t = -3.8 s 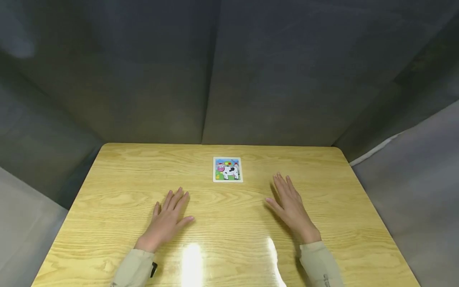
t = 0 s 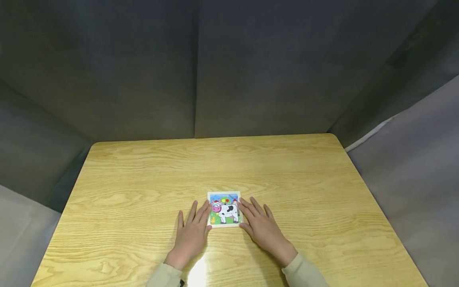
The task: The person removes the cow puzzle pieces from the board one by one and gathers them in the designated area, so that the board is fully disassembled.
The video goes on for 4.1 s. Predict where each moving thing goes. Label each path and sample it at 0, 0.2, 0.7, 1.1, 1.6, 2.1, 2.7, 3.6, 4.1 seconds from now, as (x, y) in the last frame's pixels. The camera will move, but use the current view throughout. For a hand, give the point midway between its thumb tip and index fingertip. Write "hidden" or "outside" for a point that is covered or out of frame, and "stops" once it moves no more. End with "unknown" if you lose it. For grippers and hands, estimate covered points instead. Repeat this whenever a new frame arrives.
blue corner puzzle piece with red hat: (215, 199) (215, 199) (215, 199) (215, 199) (215, 199) (214, 198) (214, 198) (249, 192) (256, 192)
right hand: (245, 212) (246, 210) (233, 196) (223, 193) (223, 192) (221, 194) (221, 194) (255, 187) (262, 189)

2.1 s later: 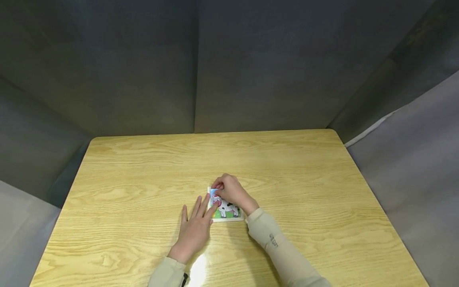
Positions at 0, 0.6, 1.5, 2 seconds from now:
blue corner puzzle piece with red hat: (214, 193) (214, 193) (249, 187) (256, 188)
right hand: (221, 189) (221, 189) (255, 182) (262, 184)

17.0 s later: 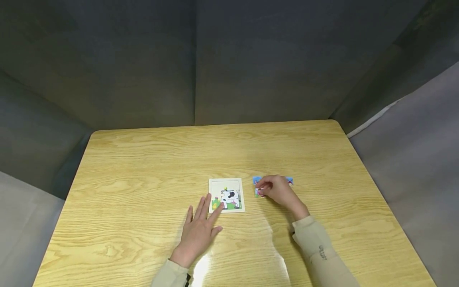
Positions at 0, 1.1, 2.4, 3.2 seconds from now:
right hand: (264, 190) (243, 189) (233, 188) unknown

